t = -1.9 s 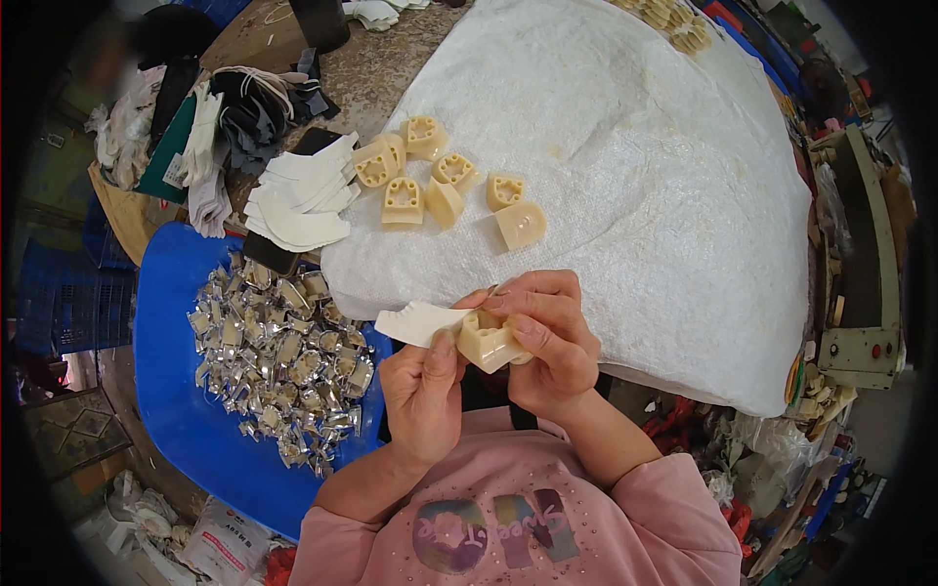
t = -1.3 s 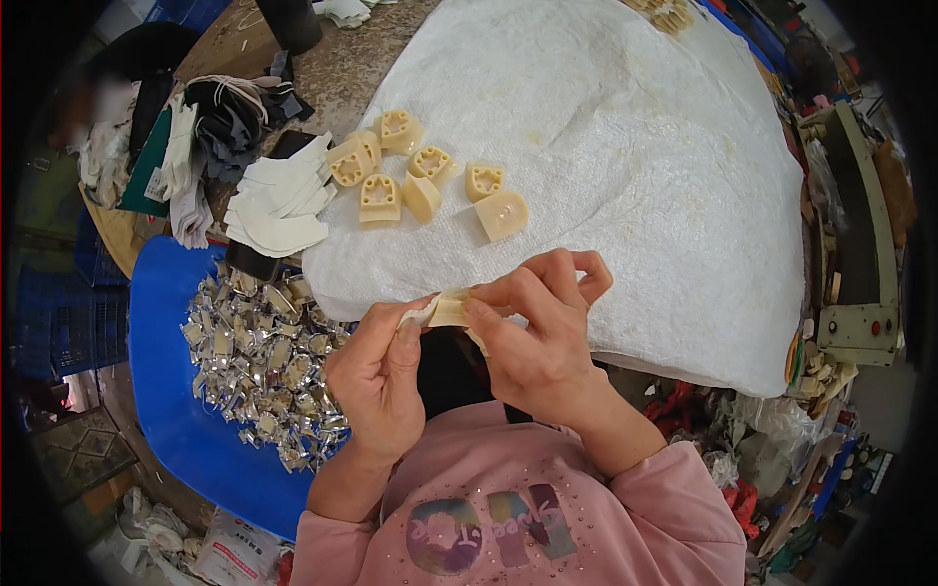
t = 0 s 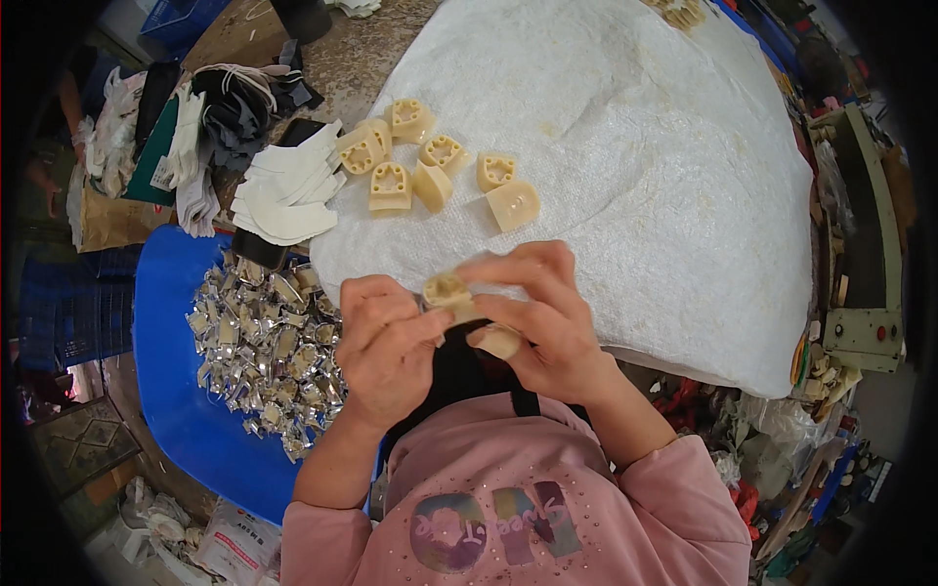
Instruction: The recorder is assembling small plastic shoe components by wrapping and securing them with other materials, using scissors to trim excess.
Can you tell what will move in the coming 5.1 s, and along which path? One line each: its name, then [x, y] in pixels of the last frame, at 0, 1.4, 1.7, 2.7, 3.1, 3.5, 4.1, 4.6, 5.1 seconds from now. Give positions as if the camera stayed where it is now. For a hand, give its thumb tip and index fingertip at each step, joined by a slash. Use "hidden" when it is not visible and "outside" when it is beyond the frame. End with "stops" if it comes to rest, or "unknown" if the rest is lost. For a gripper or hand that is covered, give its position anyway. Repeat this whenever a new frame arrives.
beige plastic shoe heel: [447, 294] [493, 351] [500, 321] [502, 319] [492, 341] [516, 350] [492, 351] [452, 326] [452, 318]
white-backed silver wrapping strip: [435, 311] [484, 358] [498, 328] [503, 321] [494, 340] [518, 353] [489, 346] [441, 302] [449, 317]
left hand: [440, 317]/[445, 318] [485, 355]/[474, 367] [478, 339]/[471, 338] [502, 342]/[491, 347] [493, 342]/[490, 261] [496, 353]/[501, 268] [491, 352]/[487, 295] [337, 328]/[422, 238] [493, 357]/[444, 273]
right hand: [475, 336]/[471, 311] [504, 354]/[486, 299] [498, 306]/[484, 268] [514, 321]/[498, 277] [488, 372]/[486, 298] [513, 307]/[499, 315] [503, 353]/[479, 307] [518, 316]/[465, 266] [473, 339]/[489, 307]

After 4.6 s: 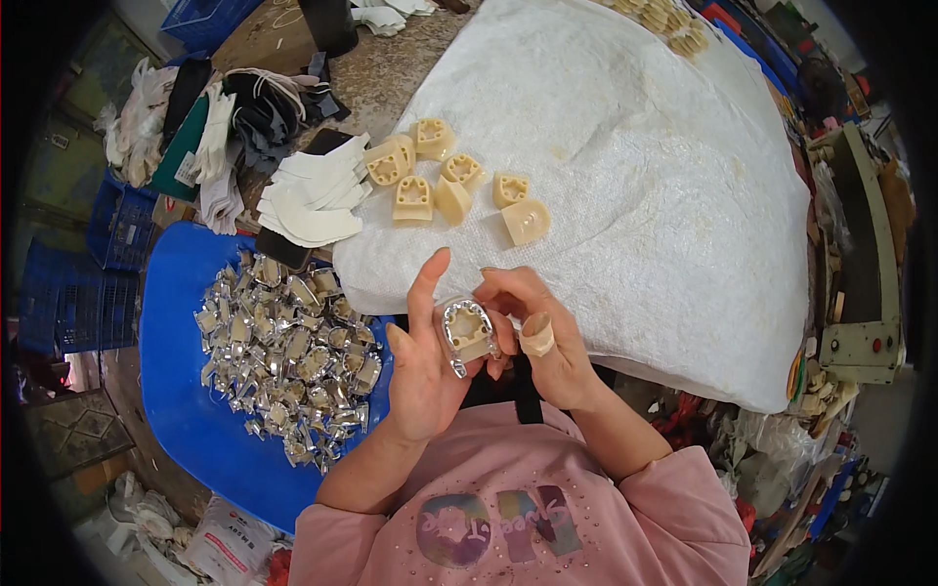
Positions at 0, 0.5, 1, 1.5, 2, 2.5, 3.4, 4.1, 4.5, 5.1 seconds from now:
beige plastic shoe heel: [467, 330] [466, 325] [483, 322] [478, 334] [491, 343] [491, 338] [278, 318] hidden hidden hidden
white-backed silver wrapping strip: [459, 308] [464, 323] [483, 322] [478, 334] [491, 346] [491, 338] [278, 318] hidden hidden hidden
white-backed silver wrapping strip: hidden hidden hidden hidden hidden hidden hidden [299, 182] [369, 163] [424, 281]
left hand: [362, 326]/[441, 251] [505, 358]/[458, 284] [513, 364]/[465, 283] [467, 347]/[476, 296] [481, 358]/[493, 304] [512, 340]/[489, 313] [296, 321]/[256, 300] [295, 250]/[291, 237] [283, 244]/[277, 225] [403, 278]/[437, 263]
right hand: [528, 321]/[481, 276] [485, 345]/[500, 316] [497, 339]/[494, 298] [501, 290]/[494, 302] [496, 324]/[505, 326] [508, 305]/[494, 309] outside [319, 196]/[309, 179] [390, 151]/[394, 113] [531, 245]/[512, 214]

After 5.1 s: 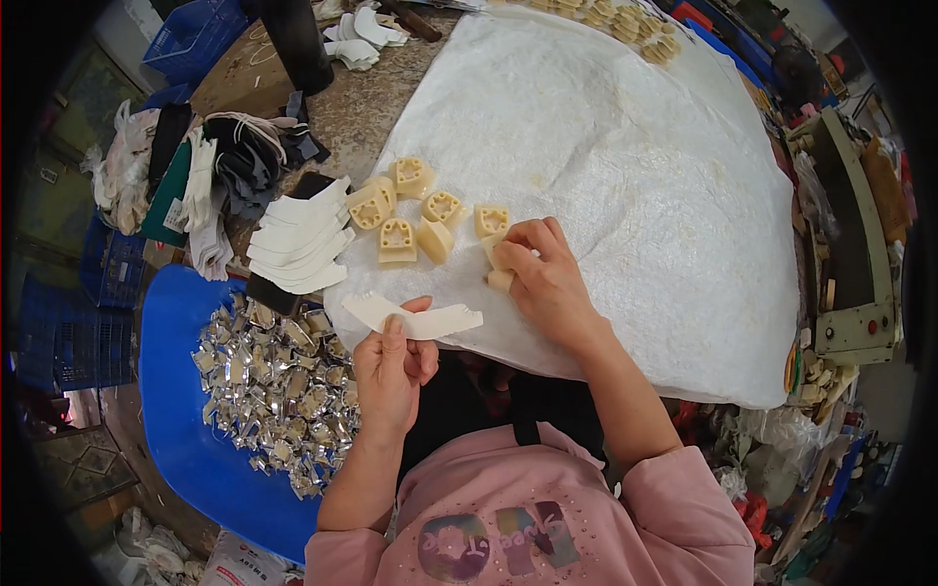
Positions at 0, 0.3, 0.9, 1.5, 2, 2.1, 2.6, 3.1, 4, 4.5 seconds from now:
beige plastic shoe heel: [498, 252] [495, 272] [513, 291] [477, 365] [471, 371] [468, 368] [451, 349] [453, 341] [438, 349] [430, 354]
white-backed silver wrapping strip: [413, 318] [406, 320] [400, 324] [424, 342] [420, 365] [419, 364] [428, 352] [441, 350] [447, 335] [451, 325]
left hand: [393, 318]/[425, 299] [395, 324]/[414, 296] [378, 328]/[411, 301] [407, 348]/[440, 320] [420, 369]/[453, 331] [426, 378]/[454, 343] [416, 361]/[423, 345] [437, 363]/[440, 337] [471, 374]/[458, 375] [434, 368]/[424, 371]
right hand: [516, 274]/[494, 246] [518, 307]/[505, 284] [544, 303]/[517, 265] [481, 365]/[491, 348] [478, 365]/[481, 353] [473, 359]/[479, 348] [482, 368]/[472, 357] [483, 357]/[469, 353] [486, 395]/[469, 385] [479, 384]/[478, 353]

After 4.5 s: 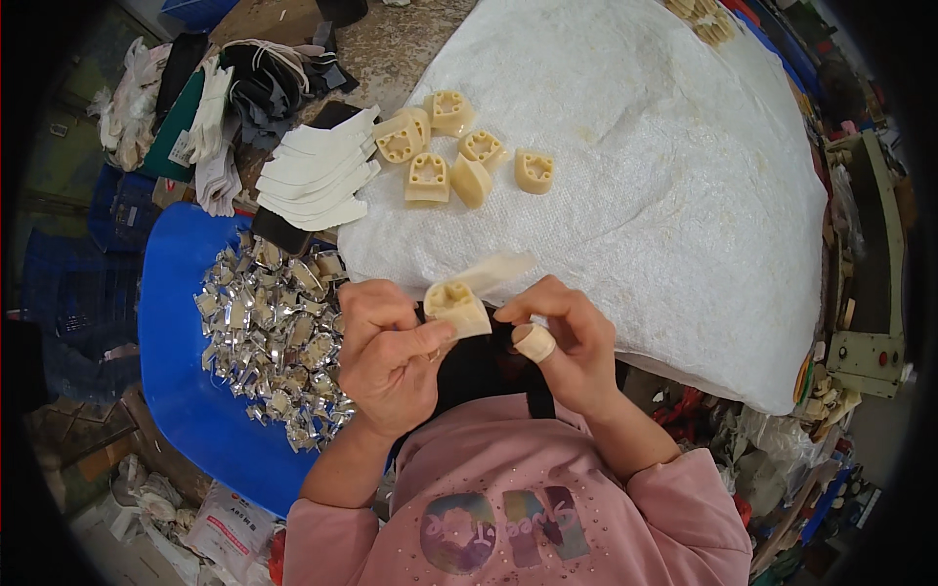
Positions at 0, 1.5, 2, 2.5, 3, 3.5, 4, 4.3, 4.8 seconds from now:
beige plastic shoe heel: [457, 308] [510, 324] [515, 323] [515, 320] [511, 346] [491, 325] [486, 312] [474, 305] [484, 305]
white-backed silver wrapping strip: [484, 277] [504, 321] [508, 317] [493, 325] [501, 337] [491, 314] [485, 295] [469, 282] [483, 301]
left hand: [458, 324]/[448, 327] [501, 333]/[488, 324] [504, 322]/[493, 318] [471, 340]/[488, 272] [475, 332]/[501, 266] [465, 309]/[472, 258] [488, 332]/[464, 245] [385, 291]/[464, 232] [525, 383]/[466, 249]
right hand: [506, 347]/[509, 312] [519, 303]/[507, 265] [519, 325]/[512, 306] [515, 348]/[522, 261] [501, 306]/[478, 300] [504, 323]/[471, 291] [517, 317]/[466, 272] [513, 303]/[468, 265] [486, 317]/[497, 292]

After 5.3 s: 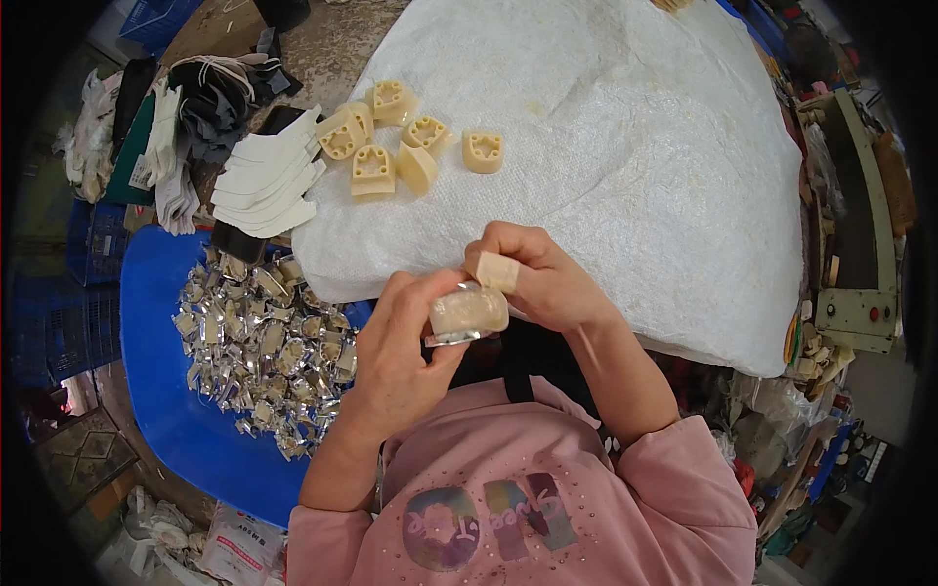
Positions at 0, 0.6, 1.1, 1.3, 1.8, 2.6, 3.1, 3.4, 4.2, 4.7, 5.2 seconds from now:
beige plastic shoe heel: [467, 312] [466, 313] [453, 299] [446, 288] [494, 318] [441, 307] [441, 298] [451, 312] hidden hidden hidden
white-backed silver wrapping strip: [467, 312] [466, 313] [453, 299] [446, 288] [507, 326] [455, 310] [441, 299] [447, 309] hidden hidden hidden
white-backed silver wrapping strip: hidden hidden hidden hidden hidden hidden hidden hidden [252, 156] [242, 182] [289, 105]
left hand: [463, 330]/[454, 275] [487, 320]/[449, 283] [483, 301]/[437, 277] [458, 288]/[438, 267] [468, 323]/[475, 302] [434, 318]/[422, 314] [435, 310]/[421, 307] [451, 316]/[441, 312] [260, 249]/[254, 224] [276, 227]/[269, 207] [273, 227]/[269, 212]
right hand: [477, 260]/[478, 284] [486, 280]/[460, 281] [463, 285]/[451, 256] [483, 269]/[464, 237] [481, 260]/[467, 288] [487, 306]/[457, 273] [455, 314]/[450, 295] [448, 304]/[455, 293] [294, 166]/[281, 163] [264, 168]/[245, 167] [298, 86]/[283, 73]

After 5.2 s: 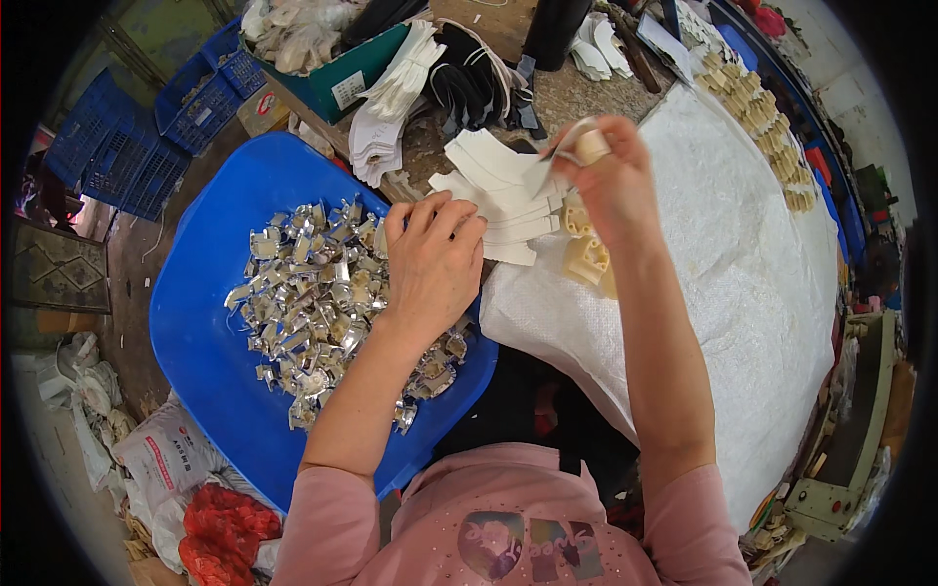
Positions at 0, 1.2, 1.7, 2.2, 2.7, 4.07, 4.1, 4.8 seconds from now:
beige plastic shoe heel: hidden [669, 312] [616, 398] [600, 392] [591, 364] [585, 368] [584, 365] [597, 384]
white-backed silver wrapping strip: [554, 157] [555, 328] [569, 360] [557, 371] [566, 358] [595, 387] stops
left hand: [471, 240]/[480, 228] [540, 320]/[563, 305] [563, 359]/[591, 349] [568, 373]/[584, 351] [553, 364]/[560, 347] [577, 381]/[583, 377] [575, 377]/[583, 373] [574, 395]/[588, 394]
right hand: [568, 146]/[570, 129] [678, 333]/[684, 306] [608, 393]/[643, 388] [598, 391]/[621, 383] [602, 392]/[608, 379] [590, 388]/[597, 378] [590, 386]/[596, 374] [629, 393]/[611, 377]

